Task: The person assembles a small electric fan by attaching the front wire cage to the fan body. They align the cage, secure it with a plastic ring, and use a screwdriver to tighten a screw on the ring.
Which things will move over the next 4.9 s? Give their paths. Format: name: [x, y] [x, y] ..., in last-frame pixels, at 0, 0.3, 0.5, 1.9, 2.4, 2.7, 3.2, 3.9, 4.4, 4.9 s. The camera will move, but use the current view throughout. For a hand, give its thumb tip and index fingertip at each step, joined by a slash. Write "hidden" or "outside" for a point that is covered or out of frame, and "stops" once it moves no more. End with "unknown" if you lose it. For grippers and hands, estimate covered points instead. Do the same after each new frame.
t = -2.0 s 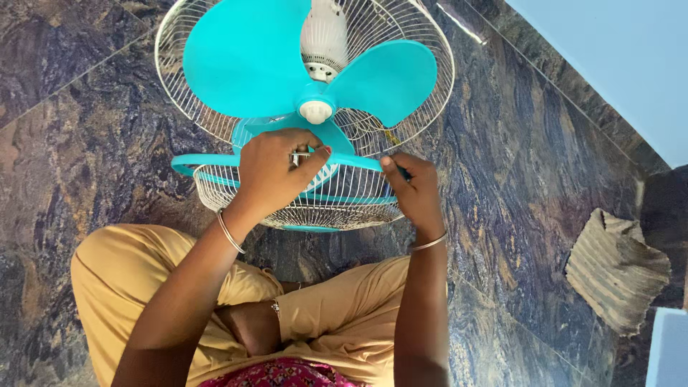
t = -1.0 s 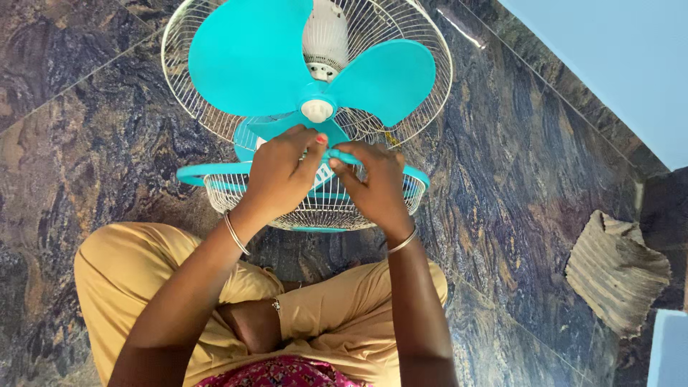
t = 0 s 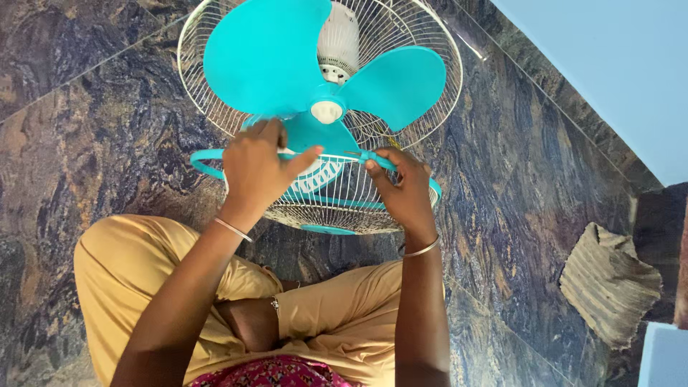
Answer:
white wire front fan cage: [326, 204] [325, 204] [323, 207] [324, 207] [323, 208] [324, 202] [324, 206] [332, 220] [333, 210] [333, 216]
turquoise plastic ring: [363, 157] [318, 157] [347, 166] [339, 166] [335, 168] [326, 164] [324, 176] [330, 197] [332, 186] [333, 192]
left hand: [317, 147]/[279, 151] [305, 132]/[282, 146] [314, 128]/[295, 145] [333, 147]/[318, 159] [332, 146]/[327, 147] [284, 160]/[281, 167] [283, 210]/[280, 177] [289, 248]/[265, 213] [297, 223]/[277, 188] [301, 235]/[277, 200]
right hand: [364, 161]/[371, 159] [360, 167]/[368, 161] [348, 176]/[357, 170] [344, 172]/[351, 159] [337, 171]/[345, 161] [363, 162]/[370, 154] [374, 170]/[382, 161] [375, 191]/[383, 176] [388, 179]/[392, 170] [391, 185]/[393, 170]

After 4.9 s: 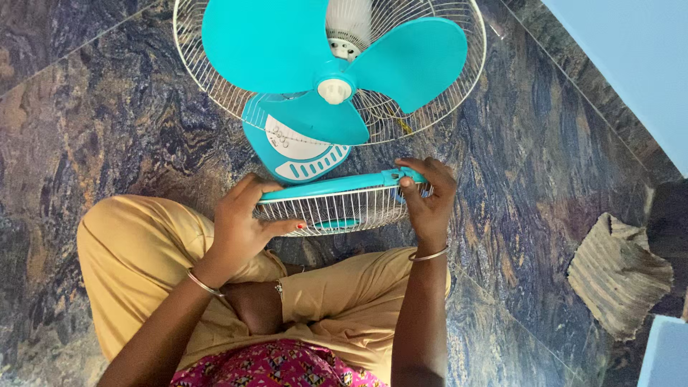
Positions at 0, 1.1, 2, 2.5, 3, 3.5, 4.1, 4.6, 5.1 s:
white wire front fan cage: [337, 210] [328, 211] [339, 204] [336, 204] [331, 210] [305, 192] [302, 188] [297, 189] [307, 194]
turquoise plastic ring: [337, 185] [331, 187] [340, 184] [372, 175] [354, 173] [323, 156] [315, 157] [313, 152] [320, 157]
left hand: [303, 228]/[279, 192] [297, 232]/[282, 189] [338, 199]/[329, 169] [363, 177]/[365, 166] [371, 184]/[344, 168] [314, 145]/[298, 146] [299, 145]/[288, 143] [303, 139]/[288, 136] [311, 140]/[297, 137]
right hand: [397, 178]/[399, 162] [391, 178]/[391, 162] [378, 175]/[384, 159] [383, 174]/[373, 149] [362, 177]/[369, 146] [378, 210]/[403, 175] [402, 189]/[389, 188] [397, 196]/[393, 189] [407, 200]/[396, 208]

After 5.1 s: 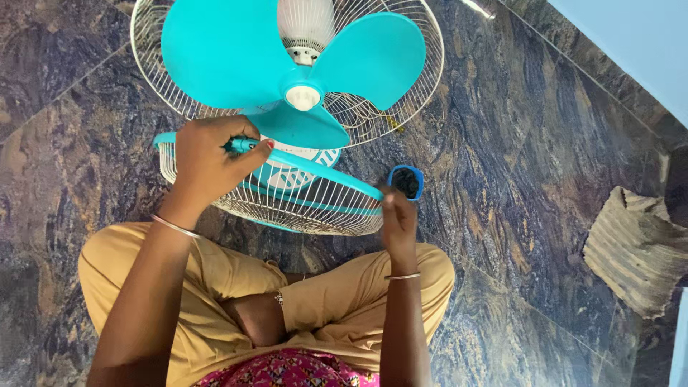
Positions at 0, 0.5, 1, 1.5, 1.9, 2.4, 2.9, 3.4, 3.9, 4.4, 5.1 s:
white wire front fan cage: [279, 197] [282, 198] [284, 198] [284, 201] [291, 206] [290, 210] [293, 210] [303, 197] [304, 200] [303, 194] [313, 200]
turquoise plastic ring: [288, 159] [295, 156] [298, 157] [298, 167] [302, 171] [305, 175] [305, 173] [312, 162] [316, 163] [309, 157] [334, 155]
left hand: [271, 143]/[257, 141] [282, 146]/[275, 142] [286, 145]/[281, 145] [276, 155]/[293, 154] [280, 171]/[298, 153] [283, 173]/[295, 156] [319, 206]/[295, 163] [314, 202]/[305, 145] [324, 197]/[298, 137] [288, 188]/[287, 148] [327, 150]/[321, 155]
right hand: [387, 192]/[378, 201] [389, 192]/[380, 201] [364, 180]/[363, 185] [369, 184]/[369, 185] [368, 178]/[370, 179] [372, 171]/[372, 171] [371, 167]/[372, 163] [337, 160]/[345, 150] [334, 161]/[335, 152] [339, 154]/[350, 148] [334, 157]/[343, 148]

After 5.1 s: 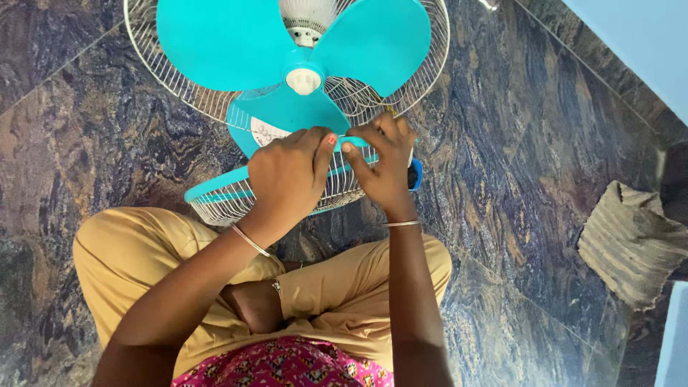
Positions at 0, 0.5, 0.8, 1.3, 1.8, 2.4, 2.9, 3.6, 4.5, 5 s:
white wire front fan cage: [317, 188] [298, 183] [303, 187] [252, 177] [249, 162] [261, 130] [286, 131] [298, 148] [293, 220] [304, 233]
turquoise plastic ring: [340, 143] [307, 148] [307, 148] [259, 111] [265, 71] [96, 48] [103, 38] [305, 31] [292, 233] [301, 287]
left hand: [333, 137]/[326, 142] [288, 140]/[272, 139] [239, 134]/[233, 148] [89, 130]/[107, 157] [72, 141]/[96, 131] [97, 142]/[113, 131] [111, 142]/[126, 131] [117, 143]/[131, 130] [214, 219]/[206, 217] [264, 276]/[250, 268]
right hand: [339, 146]/[348, 136] [399, 151]/[386, 139] [389, 193]/[400, 158] [382, 188]/[388, 163] [414, 178]/[395, 161] [366, 218]/[369, 197] [375, 223]/[376, 201] [390, 224]/[382, 210] [404, 202]/[394, 186] [402, 210]/[394, 195]

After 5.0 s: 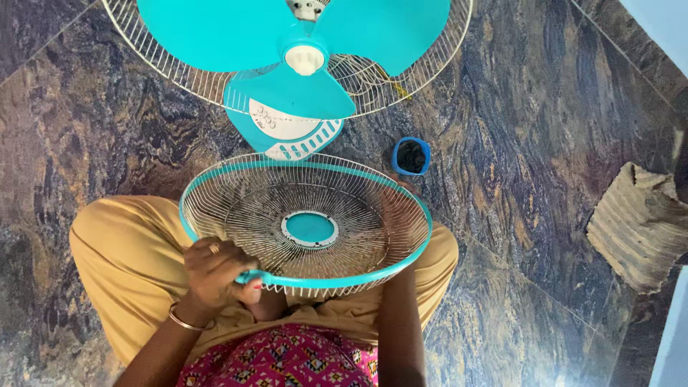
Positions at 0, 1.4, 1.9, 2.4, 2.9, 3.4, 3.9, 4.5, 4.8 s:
white wire front fan cage: [308, 226] [298, 165] [311, 124] [326, 125] [323, 121] [324, 122] [327, 121] stops
turquoise plastic ring: [306, 282] [232, 210] [254, 173] [267, 168] [305, 195] [304, 195] [297, 195] stops
left hand: [267, 277]/[252, 266] [305, 249]/[293, 241] [313, 209]/[302, 202] [311, 208]/[303, 195] [309, 204]/[300, 187] [307, 206]/[298, 181] [262, 150]/[258, 149] [259, 152]/[252, 139] [261, 151]/[256, 146]
right hand: [412, 200]/[403, 183] [394, 177]/[395, 166] [345, 182]/[350, 171] [328, 209]/[319, 201] [315, 204]/[317, 196] [315, 203]/[315, 197] [311, 205]/[311, 196] [316, 205]/[310, 199] [317, 205]/[310, 200]

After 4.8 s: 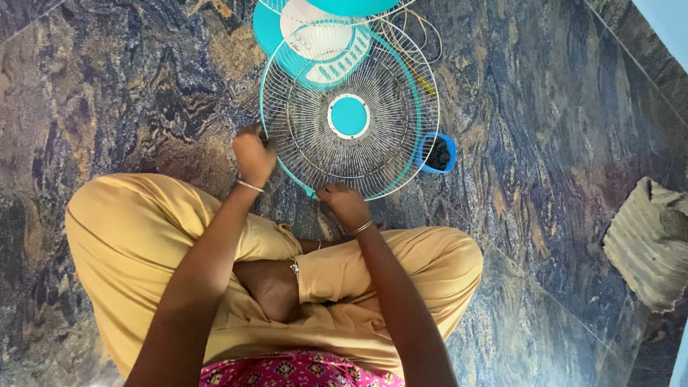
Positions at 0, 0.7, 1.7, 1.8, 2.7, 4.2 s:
white wire front fan cage: [349, 114] [350, 124] [353, 122] [354, 123] [355, 119] [339, 125]
turquoise plastic ring: [304, 188] [301, 200] [306, 199] [308, 200] [314, 196] [301, 202]
left hand: [272, 138]/[267, 132] [269, 146]/[262, 135] [270, 142]/[269, 131] [270, 142]/[267, 134] [275, 144]/[267, 121] [266, 157]/[253, 138]
right hand: [326, 200]/[319, 194] [316, 210]/[314, 203] [320, 210]/[317, 196] [319, 211]/[318, 196] [334, 206]/[327, 198] [389, 173]/[382, 181]

